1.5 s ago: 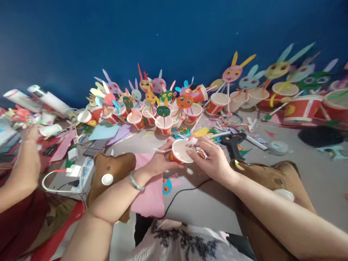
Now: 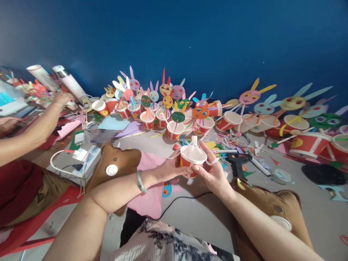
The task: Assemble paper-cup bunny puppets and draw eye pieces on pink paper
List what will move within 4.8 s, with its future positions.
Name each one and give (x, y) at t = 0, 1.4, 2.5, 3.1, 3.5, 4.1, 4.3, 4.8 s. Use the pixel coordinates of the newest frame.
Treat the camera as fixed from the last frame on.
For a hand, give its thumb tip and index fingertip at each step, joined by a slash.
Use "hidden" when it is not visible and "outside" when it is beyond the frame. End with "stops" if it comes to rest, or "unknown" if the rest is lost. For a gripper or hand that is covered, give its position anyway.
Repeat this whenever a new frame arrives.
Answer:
red paper cup with pink strips: (191, 159) (189, 167) (185, 170) (183, 169) (184, 172) (194, 160) stops
left hand: (200, 170)/(195, 151) (180, 152)/(181, 156) (191, 162)/(192, 158) (185, 153)/(186, 157) (188, 158)/(187, 162) (191, 165)/(187, 148) (187, 154)/(182, 150) (187, 154)/(181, 153)
right hand: (194, 164)/(197, 139) (188, 175)/(189, 157) (182, 181)/(183, 151) (183, 176)/(185, 152) (179, 180)/(183, 152) (190, 164)/(199, 147) (193, 162)/(205, 145) (191, 164)/(200, 150)

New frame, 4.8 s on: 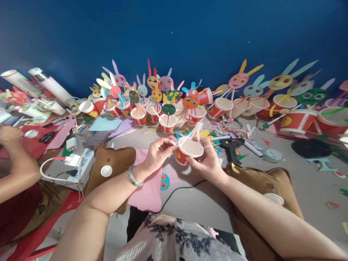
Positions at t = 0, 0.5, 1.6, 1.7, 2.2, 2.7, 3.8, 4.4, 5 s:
red paper cup with pink strips: (189, 151) (187, 152) (181, 159) (182, 159) (181, 159) (180, 162) (173, 157) (172, 157) (169, 159)
yellow glue stick: (220, 161) (220, 161) (220, 161) (220, 161) (220, 161) (220, 161) (220, 161) (214, 170) (213, 169)
left hand: (179, 146)/(174, 146) (179, 146)/(174, 146) (181, 149)/(185, 153) (180, 148)/(184, 152) (183, 151)/(186, 153) (186, 153)/(185, 156) (178, 147)/(178, 146) (174, 151)/(178, 142) (173, 151)/(175, 146)
right hand: (185, 155)/(192, 141) (183, 158)/(190, 143) (177, 167)/(185, 135) (178, 167)/(183, 137) (186, 151)/(187, 152) (183, 154)/(183, 155) (219, 140)/(227, 137) (222, 180)/(213, 173) (219, 175)/(214, 175)

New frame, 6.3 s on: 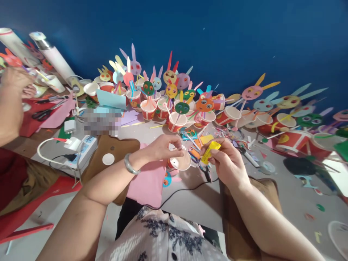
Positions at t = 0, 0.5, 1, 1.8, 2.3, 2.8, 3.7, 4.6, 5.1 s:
red paper cup with pink strips: (180, 160) (182, 156) (187, 155) (192, 160) (191, 161) (190, 160) stops
yellow glue stick: (210, 151) (223, 149) (203, 160) (206, 168) (205, 170) stops
left hand: (186, 154)/(180, 151) (186, 151)/(180, 153) (191, 149)/(184, 150) (192, 156)/(190, 156) (191, 157)/(190, 157) (189, 157)/(188, 160) (190, 157)/(187, 156) (187, 144)/(185, 144) (188, 149)/(187, 148)
right hand: (209, 147)/(210, 147) (216, 149)/(215, 149) (185, 167)/(189, 141) (185, 172)/(191, 145) (184, 173)/(190, 149) unknown

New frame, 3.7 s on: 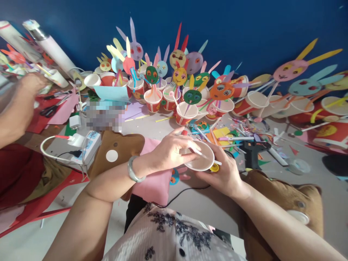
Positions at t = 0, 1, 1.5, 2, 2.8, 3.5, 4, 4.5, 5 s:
red paper cup with pink strips: (198, 157) (198, 158) (201, 157) (200, 157) (200, 158) (198, 155) (192, 152) stops
yellow glue stick: (215, 167) (216, 169) (217, 170) (217, 169) (216, 169) (213, 166) (219, 159) (224, 157) (223, 159)
left hand: (201, 156)/(197, 154) (198, 143)/(195, 141) (199, 149)/(198, 147) (198, 148)/(197, 146) (199, 148)/(197, 146) (198, 146)/(197, 146) (195, 141)/(192, 142) stops
right hand: (192, 167)/(199, 142) (192, 166)/(201, 141) (193, 167)/(201, 141) (193, 167)/(200, 140) (193, 167)/(201, 141) (192, 164)/(197, 140) (206, 155)/(204, 150) (208, 155)/(210, 159) (211, 157)/(205, 157)

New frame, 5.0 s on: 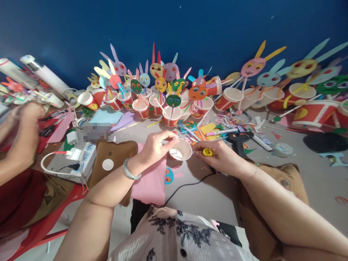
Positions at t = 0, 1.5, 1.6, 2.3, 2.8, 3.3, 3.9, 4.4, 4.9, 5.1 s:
red paper cup with pink strips: (181, 151) (178, 153) (179, 153) (183, 153) (192, 161) stops
yellow glue stick: (207, 152) (202, 156) (201, 156) (205, 155) (210, 160) (221, 154) (218, 156) (218, 161) stops
left hand: (178, 141)/(177, 140) (181, 140)/(176, 144) (182, 141)/(176, 144) (180, 144)/(181, 133) (188, 160)/(193, 143) (180, 159)/(190, 144) (192, 171)/(193, 150) (192, 170)/(199, 151) (191, 171)/(197, 152) (191, 171)/(196, 150)
right hand: (196, 152)/(192, 153) (187, 157)/(184, 152) (185, 160)/(184, 151) (186, 161)/(187, 142) (193, 152)/(190, 151) (201, 145)/(201, 146) (198, 148)/(197, 148) (199, 151)/(196, 150) stops

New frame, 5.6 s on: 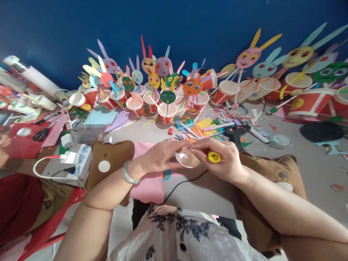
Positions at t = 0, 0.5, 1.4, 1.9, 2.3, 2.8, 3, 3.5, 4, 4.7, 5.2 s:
red paper cup with pink strips: (188, 157) (188, 158) (185, 163) (185, 179) (179, 179) (180, 178) (179, 178) (179, 176) (177, 174) (176, 171) (176, 171)
yellow glue stick: (214, 157) (213, 157) (210, 156) (209, 152) (207, 149) (205, 149) (205, 148) (205, 148) (210, 141) (204, 139) (204, 148)
left hand: (188, 167)/(192, 145) (188, 167)/(193, 144) (189, 155)/(189, 156) (187, 158)/(189, 165) (190, 161)/(185, 164) (191, 159)/(186, 165) (191, 158)/(184, 164) (192, 157)/(184, 163) (186, 151)/(180, 159) (183, 148)/(177, 156) (183, 148)/(179, 155)
right hand: (192, 149)/(191, 150) (192, 149)/(190, 150) (188, 150)/(187, 150) (186, 150)/(187, 151) (185, 147)/(186, 152) (184, 149)/(186, 154) (184, 146)/(186, 154) (184, 147)/(186, 152) (221, 128)/(210, 134) (197, 140)/(201, 136) (195, 147)/(199, 142)

